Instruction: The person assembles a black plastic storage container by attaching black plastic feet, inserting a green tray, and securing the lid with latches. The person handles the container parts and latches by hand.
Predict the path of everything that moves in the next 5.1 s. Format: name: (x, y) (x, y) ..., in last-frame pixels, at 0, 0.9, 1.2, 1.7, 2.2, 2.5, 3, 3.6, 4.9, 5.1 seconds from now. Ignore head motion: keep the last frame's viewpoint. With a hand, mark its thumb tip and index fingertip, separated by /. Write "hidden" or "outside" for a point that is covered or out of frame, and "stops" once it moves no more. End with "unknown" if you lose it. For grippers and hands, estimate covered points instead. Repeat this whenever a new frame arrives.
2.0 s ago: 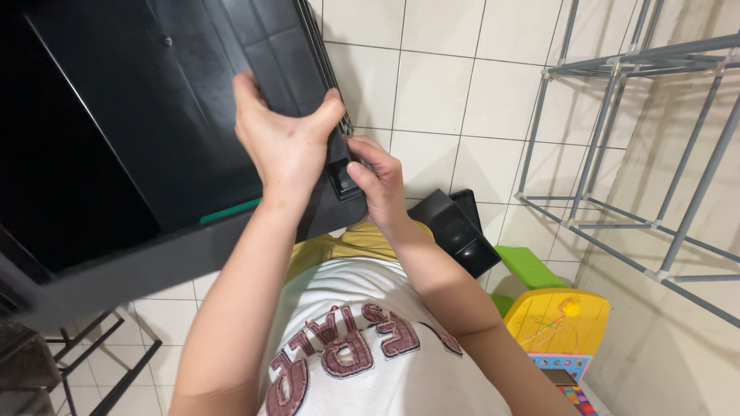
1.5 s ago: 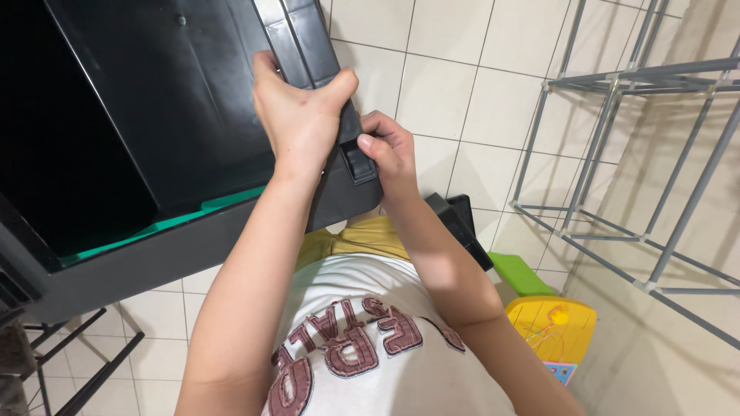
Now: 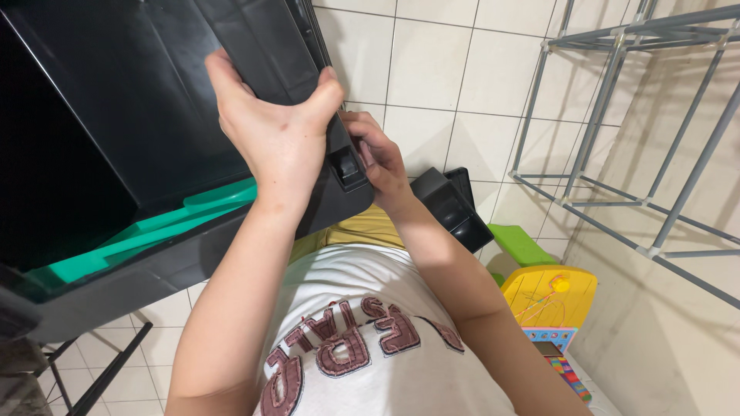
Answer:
black plastic storage container with rim frame: (162, 133) (143, 126) (139, 128) (122, 135) (131, 131) (136, 130) (144, 133) (148, 138) (141, 130) (135, 124)
left hand: (326, 71)/(258, 54) (332, 61)/(266, 45) (322, 51)/(263, 43) (312, 62)/(256, 41) (316, 54)/(243, 13) (322, 66)/(247, 25) (328, 76)/(245, 40) (321, 85)/(237, 47) (329, 63)/(248, 29) (329, 60)/(253, 26)
right hand: (375, 169)/(337, 130) (358, 157)/(342, 133) (356, 143)/(341, 130) (363, 165)/(339, 119) (347, 167)/(345, 115) (346, 164)/(343, 113) (344, 171)/(335, 130) (352, 174)/(336, 123) (358, 174)/(341, 125) (356, 159)/(342, 115)

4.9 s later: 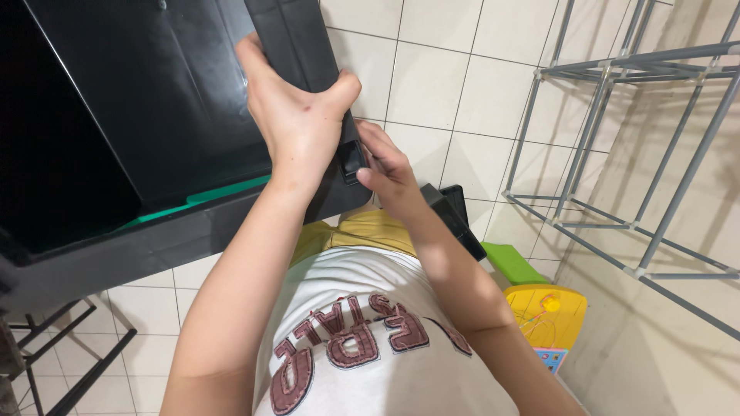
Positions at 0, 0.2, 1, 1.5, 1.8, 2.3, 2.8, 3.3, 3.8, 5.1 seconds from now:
black plastic storage container with rim frame: (162, 121) (157, 115) (142, 114) (143, 112) (141, 103) (150, 126) (163, 130) (178, 115) (187, 113) (181, 115)
left hand: (340, 71)/(268, 36) (340, 68)/(273, 34) (341, 87)/(298, 84) (341, 84)/(302, 80) (339, 84)/(301, 80) (334, 94)/(300, 99) (344, 100)/(287, 86) (350, 113)/(286, 81) (348, 110)/(294, 81) (347, 112)/(278, 72)
right hand: (359, 176)/(346, 130) (359, 162)/(347, 120) (350, 152)/(343, 120) (353, 146)/(343, 122) (348, 145)/(339, 127) (356, 162)/(343, 135) (375, 173)/(352, 133) (344, 183)/(347, 137) (358, 179)/(345, 147) (360, 182)/(348, 148)

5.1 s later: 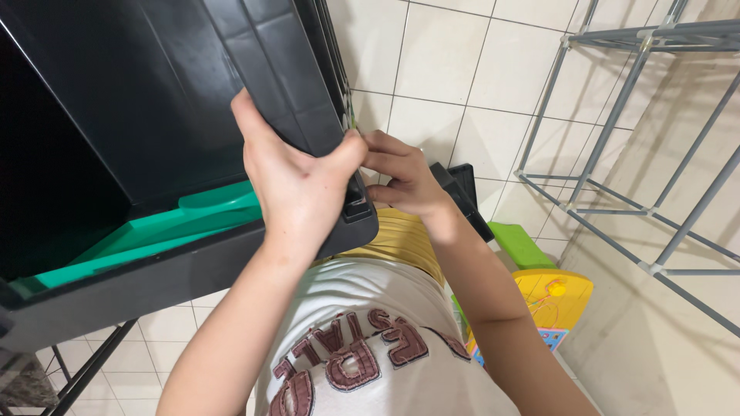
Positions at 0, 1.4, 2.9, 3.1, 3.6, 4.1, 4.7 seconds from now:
black plastic storage container with rim frame: (156, 139) (39, 63) (200, 167) (214, 169) (206, 178) (209, 180) (196, 180)
left hand: (349, 134)/(267, 87) (364, 126)/(285, 81) (372, 204)/(290, 183) (382, 200)/(298, 182) (379, 198)/(294, 183) (384, 186)/(291, 175) (374, 188)/(292, 177)
right hand: (364, 194)/(352, 159) (363, 180)/(357, 134) (372, 186)/(332, 149) (364, 186)/(332, 159) (373, 172)/(332, 153) (366, 169)/(332, 149) (364, 178)/(329, 155)

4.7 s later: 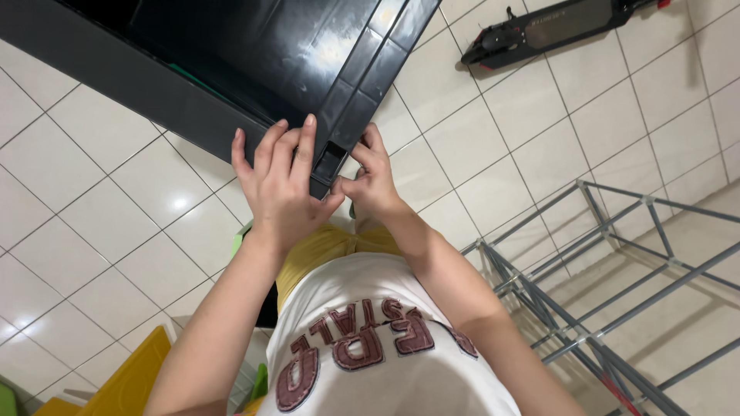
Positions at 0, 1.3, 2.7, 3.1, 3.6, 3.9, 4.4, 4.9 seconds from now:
black plastic storage container with rim frame: (243, 55) (237, 64) (257, 60) (259, 61) (249, 47) (246, 58) stops
right hand: (330, 173)/(329, 136) (325, 176)/(327, 135) (354, 152)/(355, 152) (357, 146)/(357, 150) (364, 170)/(355, 145) (338, 174)/(346, 143) (334, 171)/(345, 138) (344, 169)/(348, 148)

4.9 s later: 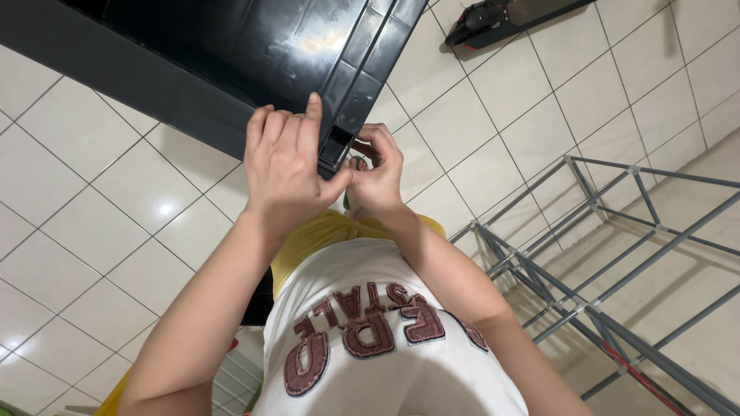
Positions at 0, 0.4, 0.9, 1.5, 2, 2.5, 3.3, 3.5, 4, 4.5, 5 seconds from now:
black plastic storage container with rim frame: (237, 49) (239, 50) (234, 52) (231, 64) (252, 59) (252, 57) (259, 40) (260, 37) (257, 31) (253, 47) (251, 38)
left hand: (347, 166)/(314, 98) (350, 166)/(319, 100) (347, 169)/(313, 105) (343, 171)/(303, 106) (345, 175)/(317, 104) (347, 171)/(318, 97) (355, 153)/(323, 90) (357, 153)/(323, 87) (360, 154)/(324, 86) (354, 157)/(318, 98) (357, 147)/(318, 82)
right hand: (344, 159)/(347, 137) (346, 160)/(350, 139) (341, 164)/(346, 139) (342, 167)/(346, 139) (344, 175)/(348, 146) (345, 167)/(347, 143) (347, 151)/(350, 138) (350, 152)/(351, 137) (348, 158)/(349, 130) (350, 153)/(349, 129) (348, 151)/(348, 134)

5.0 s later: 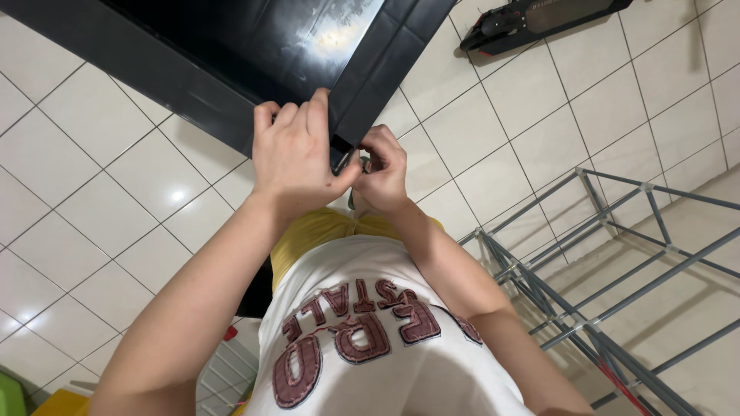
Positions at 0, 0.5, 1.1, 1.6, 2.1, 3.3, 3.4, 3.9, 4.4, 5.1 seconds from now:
black plastic storage container with rim frame: (254, 44) (240, 25) (239, 59) (244, 54) (258, 45) (249, 53) (233, 52) (246, 47) (243, 48) (253, 45)
left hand: (355, 156)/(318, 90) (354, 144)/(314, 68) (343, 178)/(310, 107) (366, 170)/(320, 90) (369, 170)/(333, 82) (372, 206)/(322, 110) (365, 192)/(314, 99) (368, 186)/(316, 88) (369, 181)/(314, 79) (386, 180)/(320, 66)
right hand: (348, 157)/(348, 141) (338, 170)/(349, 139) (341, 170)/(344, 129) (340, 169)/(345, 137) (361, 156)/(345, 128) (328, 179)/(333, 146) (329, 176)/(341, 136) (325, 174)/(338, 134) (329, 172)/(341, 138) (364, 154)/(347, 144)

